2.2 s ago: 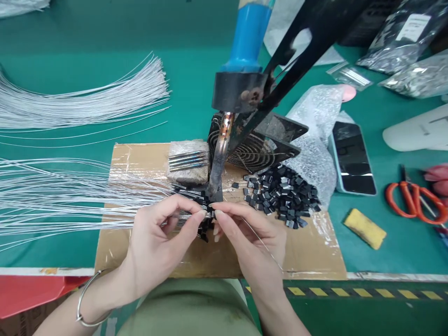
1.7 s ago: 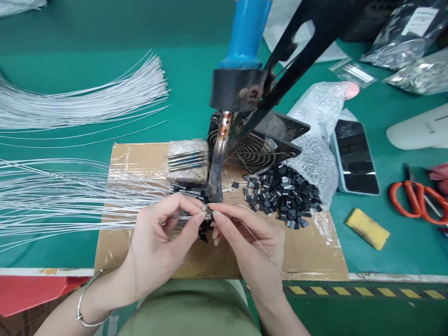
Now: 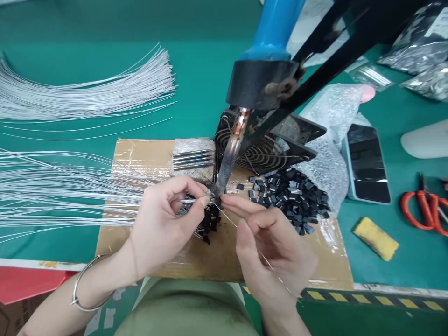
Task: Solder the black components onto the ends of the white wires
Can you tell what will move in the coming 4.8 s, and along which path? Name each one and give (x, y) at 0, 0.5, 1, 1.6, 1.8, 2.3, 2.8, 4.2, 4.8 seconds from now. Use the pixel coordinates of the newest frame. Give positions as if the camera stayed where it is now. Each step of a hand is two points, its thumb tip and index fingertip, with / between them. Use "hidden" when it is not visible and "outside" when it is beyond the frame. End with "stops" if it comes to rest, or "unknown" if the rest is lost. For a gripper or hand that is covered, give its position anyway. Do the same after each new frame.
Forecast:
thin silver solder wire: (258, 250) (261, 252) (261, 251) (260, 253) (260, 254) (259, 254) (259, 254) (254, 258) (253, 260)
right hand: (235, 223)/(239, 238) (237, 222)/(242, 237) (236, 222)/(240, 237) (233, 222)/(239, 237) (234, 222)/(238, 237) (234, 220)/(238, 236) (235, 219)/(238, 235) (227, 221)/(232, 234) (225, 220)/(230, 233)

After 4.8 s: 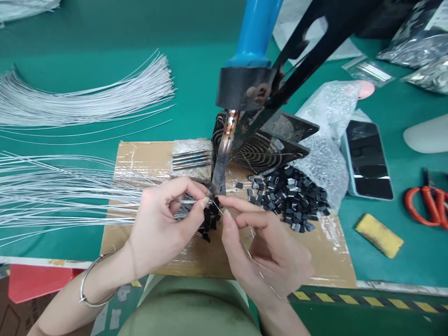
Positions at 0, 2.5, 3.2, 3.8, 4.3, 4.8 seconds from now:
thin silver solder wire: (250, 255) hidden (250, 255) (250, 257) (269, 251) (252, 247)
pair of white wires: hidden (127, 131) (177, 226) (184, 229) (185, 222) (186, 220)
left hand: (205, 202)/(206, 210) (137, 132)/(142, 137) (196, 225)/(191, 240) (202, 231)/(203, 243) (205, 221)/(201, 232) (205, 216)/(200, 229)

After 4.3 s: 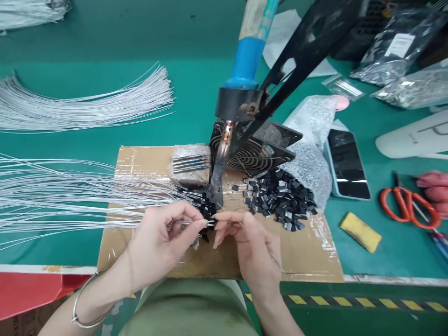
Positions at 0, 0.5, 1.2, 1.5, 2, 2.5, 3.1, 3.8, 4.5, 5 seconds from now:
thin silver solder wire: (265, 246) (249, 243) (250, 241) (251, 242) (253, 243) (250, 244) (251, 240) (251, 244) (292, 278) (281, 248)
small black component: hidden hidden hidden hidden hidden hidden hidden hidden (254, 216) (239, 217)
left hand: (205, 220)/(201, 232) (205, 216)/(200, 229) (203, 221)/(199, 234) (202, 219)/(199, 232) (203, 217)/(202, 228) (201, 217)/(203, 226) (201, 220)/(203, 232) (200, 216)/(201, 225) stops
right hand: (249, 216)/(218, 218) (215, 223)/(210, 222) (215, 223)/(210, 229) (216, 222)/(210, 226) (217, 219)/(210, 222) (212, 220)/(208, 220) (215, 221)/(210, 228) (219, 218)/(209, 219) (259, 218)/(255, 218) (242, 219)/(240, 214)

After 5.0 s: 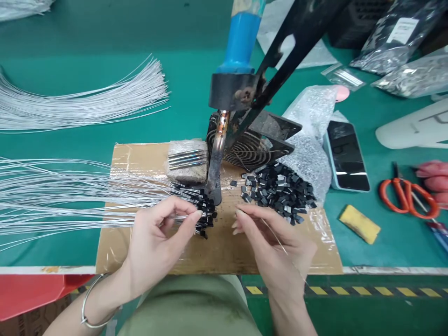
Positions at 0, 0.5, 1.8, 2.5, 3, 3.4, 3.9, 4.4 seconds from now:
thin silver solder wire: (279, 243) (252, 244) (248, 241) (249, 240) (250, 241) (251, 242) stops
pair of white wires: (179, 217) (181, 219) (182, 206) (183, 196) stops
small black component: (237, 213) (208, 214) (208, 200) (211, 194) stops
left hand: (194, 213)/(196, 221) (201, 214)/(202, 224) (201, 202)/(199, 210) (203, 194)/(203, 200) stops
right hand: (240, 215)/(238, 210) (214, 215)/(205, 209) (237, 216)/(237, 235) (227, 213)/(232, 227) (227, 214)/(232, 229) (226, 215)/(231, 228) stops

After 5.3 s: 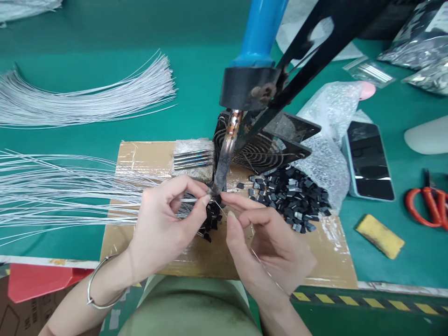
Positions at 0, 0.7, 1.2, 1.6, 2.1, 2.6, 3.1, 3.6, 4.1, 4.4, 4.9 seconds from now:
right hand: (229, 217)/(231, 230) (228, 216)/(230, 229) (229, 217)/(231, 232) (224, 217)/(229, 231) (224, 215)/(226, 227) (224, 214)/(226, 226) stops

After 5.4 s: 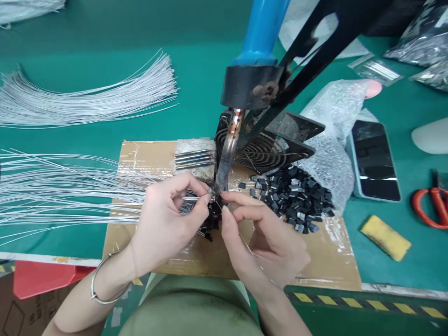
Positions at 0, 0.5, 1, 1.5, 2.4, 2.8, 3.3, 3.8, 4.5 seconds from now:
thin silver solder wire: (251, 253) (307, 245) (324, 237) (324, 236) (331, 244) (331, 245) (254, 275) (245, 264) (246, 261)
pair of white wires: (190, 199) (180, 200) hidden hidden hidden hidden hidden hidden hidden
small black component: (218, 198) (207, 199) hidden hidden hidden hidden hidden hidden hidden
pair of white wires: hidden hidden hidden hidden (74, 139) (70, 148) (82, 182) (83, 196) (108, 196)
left hand: (210, 198)/(209, 203) (194, 199)/(195, 206) (147, 143)/(148, 146) (136, 116)/(145, 115) (150, 120)/(155, 119) (143, 114)/(150, 111) (165, 213)/(164, 223) (184, 222)/(185, 231) (206, 231)/(208, 243)
right hand: (225, 214)/(227, 223) (284, 206)/(285, 209) (367, 225)/(292, 204) (354, 220)/(289, 208) (325, 214)/(282, 212) (322, 212)/(283, 213) (241, 265)/(241, 223) (230, 257)/(220, 228) (220, 235)/(218, 249)

